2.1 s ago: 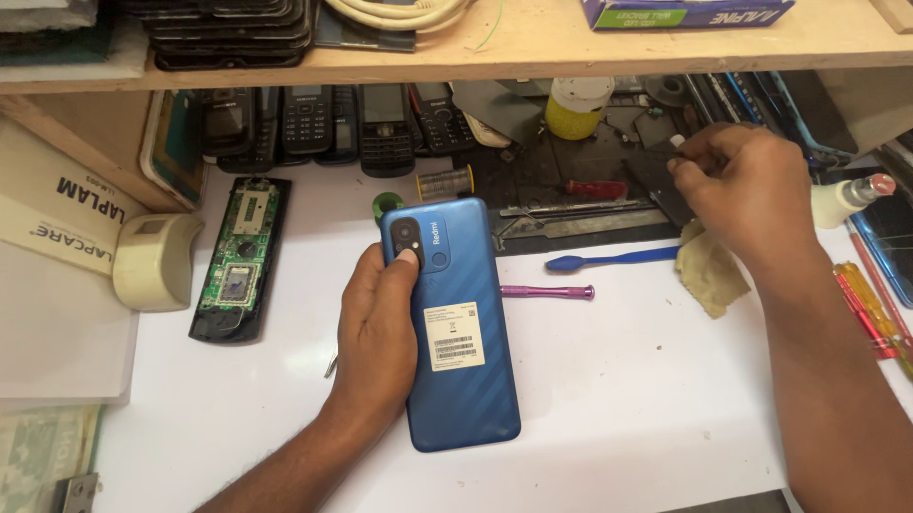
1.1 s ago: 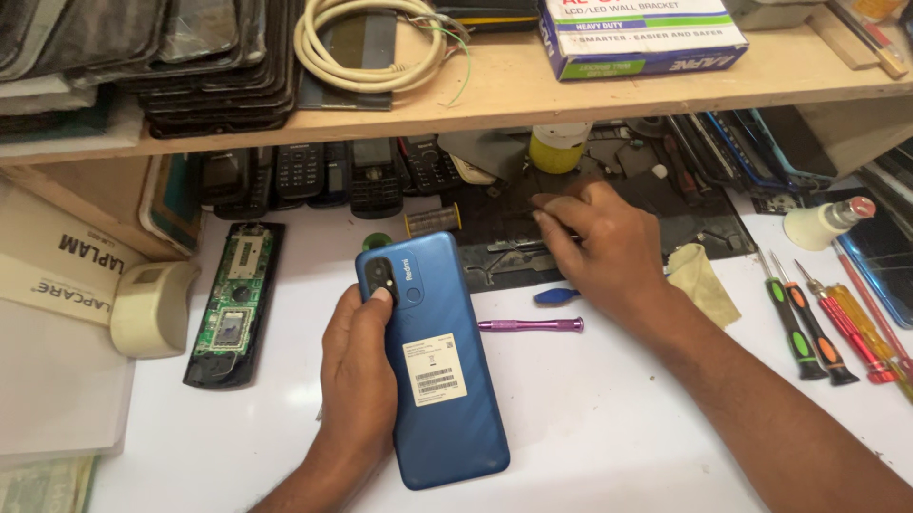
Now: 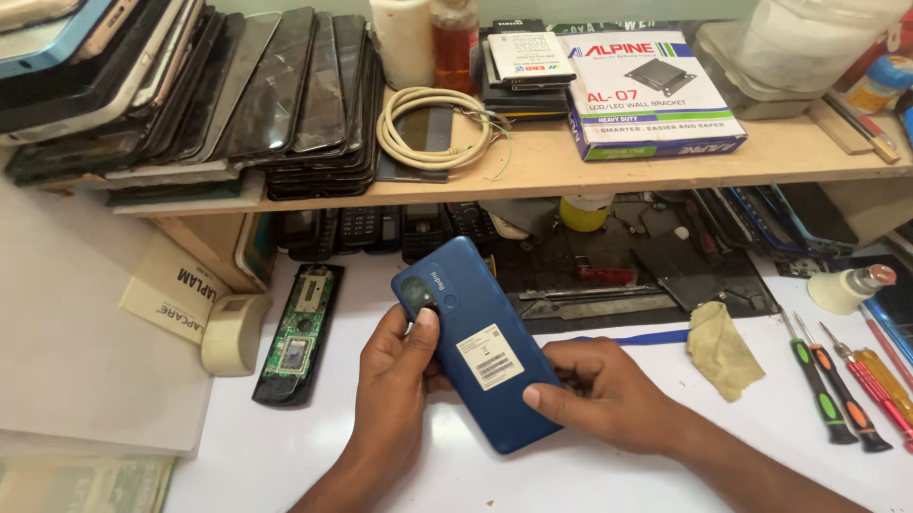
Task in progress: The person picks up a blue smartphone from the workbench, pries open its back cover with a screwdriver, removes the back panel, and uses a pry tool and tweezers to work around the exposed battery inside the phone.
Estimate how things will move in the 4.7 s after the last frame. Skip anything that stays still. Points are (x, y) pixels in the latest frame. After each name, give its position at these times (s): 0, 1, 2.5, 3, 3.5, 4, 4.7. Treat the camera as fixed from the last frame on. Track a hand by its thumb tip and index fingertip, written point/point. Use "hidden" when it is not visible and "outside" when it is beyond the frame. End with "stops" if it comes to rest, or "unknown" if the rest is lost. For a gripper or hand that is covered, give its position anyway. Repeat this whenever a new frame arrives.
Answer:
blue smartphone: (479, 343) (501, 361) (514, 366) (513, 366) (504, 365) (504, 359) (522, 353)
left hand: (426, 312)/(450, 308) (464, 334)/(413, 271) (463, 351)/(453, 279) (454, 350)/(452, 284) (455, 350)/(444, 289) (476, 371)/(426, 285) (506, 382)/(476, 299)
right hand: (534, 394)/(517, 386) (536, 409)/(544, 401) (539, 444)/(536, 351) (533, 446)/(542, 350) (511, 451)/(535, 353) (506, 444)/(536, 349) (543, 396)/(536, 336)

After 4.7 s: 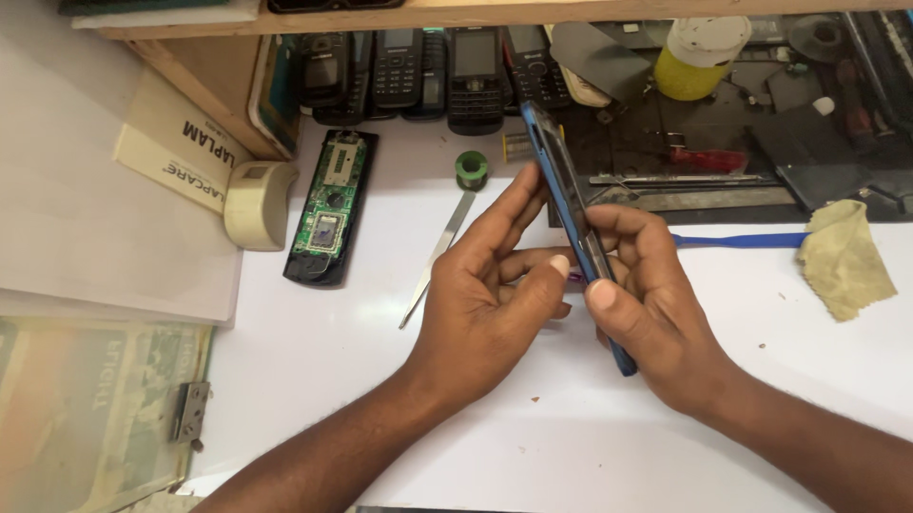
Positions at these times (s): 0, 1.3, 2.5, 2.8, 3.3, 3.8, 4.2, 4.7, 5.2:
blue smartphone: (576, 235) (587, 234) (587, 236) (577, 250) (573, 262) (566, 281) (562, 296) (590, 280) (584, 272)
left hand: (553, 268)/(523, 162) (547, 273)/(553, 197) (506, 244)/(494, 147) (474, 210)/(485, 142) (483, 215)/(492, 165) (476, 204)/(491, 184) (474, 191)/(486, 209) (488, 211)/(523, 150) (490, 217)/(519, 157)
right hand: (598, 289)/(594, 218) (611, 239)/(603, 221) (633, 212)/(597, 232) (628, 223)/(590, 227) (621, 230)/(588, 241) (611, 249)/(583, 260) (609, 256)/(595, 257) (623, 258)/(595, 248) (589, 337)/(588, 225)

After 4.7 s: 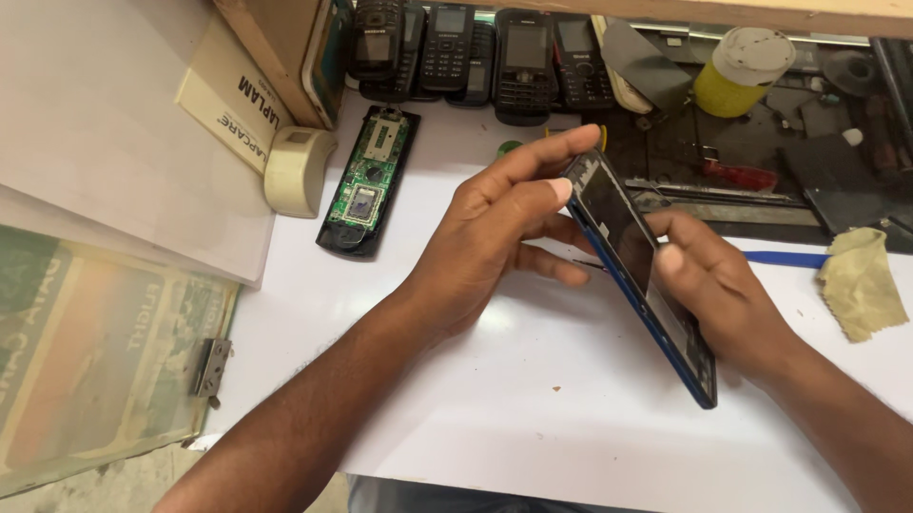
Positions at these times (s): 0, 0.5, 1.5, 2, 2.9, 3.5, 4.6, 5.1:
blue smartphone: (636, 271) (631, 262) (609, 273) (610, 270) (611, 266) (625, 277) (616, 283) (617, 292)
left hand: (558, 188)/(590, 135) (555, 194)/(584, 141) (548, 200)/(563, 150) (550, 203)/(573, 151) (527, 187)/(560, 166) (542, 211)/(574, 171) (561, 209)/(574, 217) (579, 211)/(596, 270)
right hand: (669, 253)/(631, 244) (628, 326)/(628, 221) (588, 324)/(626, 236) (581, 326)/(629, 235) (595, 329)/(638, 227) (635, 355)/(632, 238) (631, 347)/(623, 217) (630, 325)/(629, 221)

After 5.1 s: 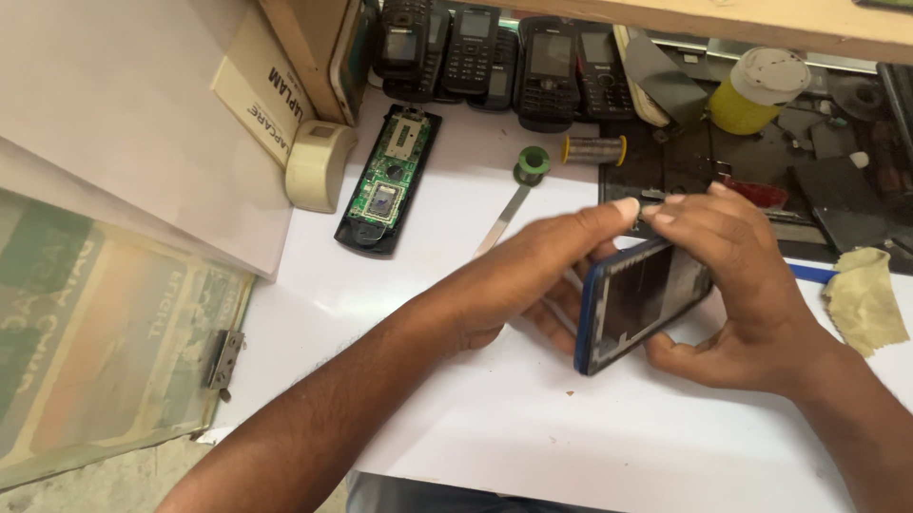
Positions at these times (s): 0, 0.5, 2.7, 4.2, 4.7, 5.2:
blue smartphone: (642, 296) (659, 228) hidden hidden hidden hidden
left hand: (614, 212)/(619, 273) (634, 237)/(643, 241) outside (480, 497)/outside (480, 477)/(464, 506) (480, 481)/(464, 510)
right hand: (650, 330)/(659, 225) (726, 212)/(726, 160) unknown

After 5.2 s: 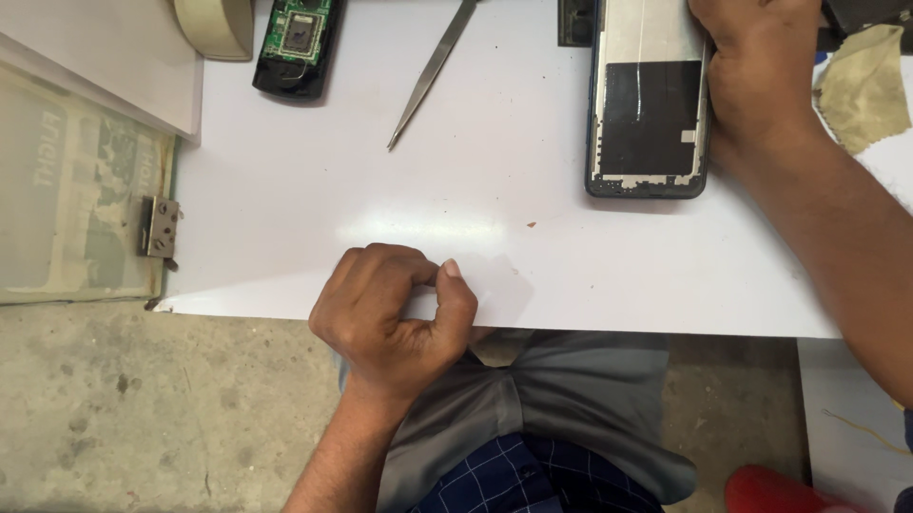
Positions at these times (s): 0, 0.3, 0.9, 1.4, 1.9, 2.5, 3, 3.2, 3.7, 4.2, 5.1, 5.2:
blue smartphone: hidden (647, 67) (653, 56) (640, 57) (633, 67) (630, 67) (621, 69) (626, 73) (625, 98) (643, 69) (654, 50) (654, 48)
purple screwdriver: hidden hidden hidden hidden hidden (429, 88) (366, 93) (397, 36) stops
left hand: (444, 265)/(431, 292) (455, 347)/(437, 368) (526, 115)/(529, 136) (524, 117)/(527, 120) (554, 364)/(554, 358) outside outside (553, 3)/outside (575, 93)/outside (596, 114)/outside (597, 123)/(629, 2) (597, 120)/(628, 1)

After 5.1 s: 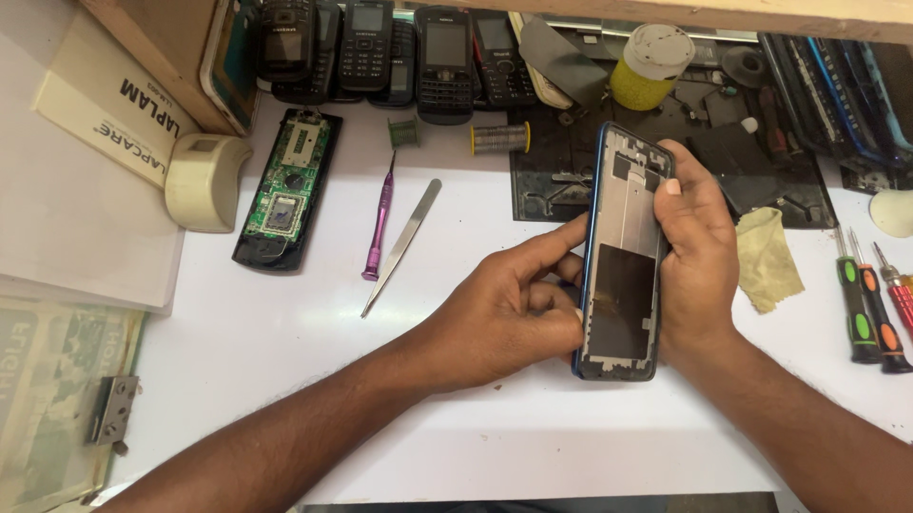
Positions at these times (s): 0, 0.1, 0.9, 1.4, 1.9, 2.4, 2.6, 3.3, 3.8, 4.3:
blue smartphone: (625, 252) (624, 251) (606, 211) (597, 211) (607, 211) (632, 224) (642, 233) (632, 239) (591, 275) (575, 248)
left hand: (582, 331)/(599, 213) (581, 328)/(598, 212) (519, 204)/(542, 170) (521, 223)/(534, 160) (507, 215)/(530, 174) (538, 239)/(564, 213) (558, 266)/(582, 252) (552, 286)/(562, 286) (546, 260)/(558, 240) (518, 228)/(490, 115)
right hand: (669, 186)/(656, 151) (670, 185)/(656, 152) (673, 172)/(651, 164) (670, 171)/(646, 162) (687, 167)/(665, 165) (707, 161)/(689, 168) (716, 154)/(687, 170) (697, 145)/(680, 154) (639, 175)/(631, 172) (600, 214)/(566, 200)

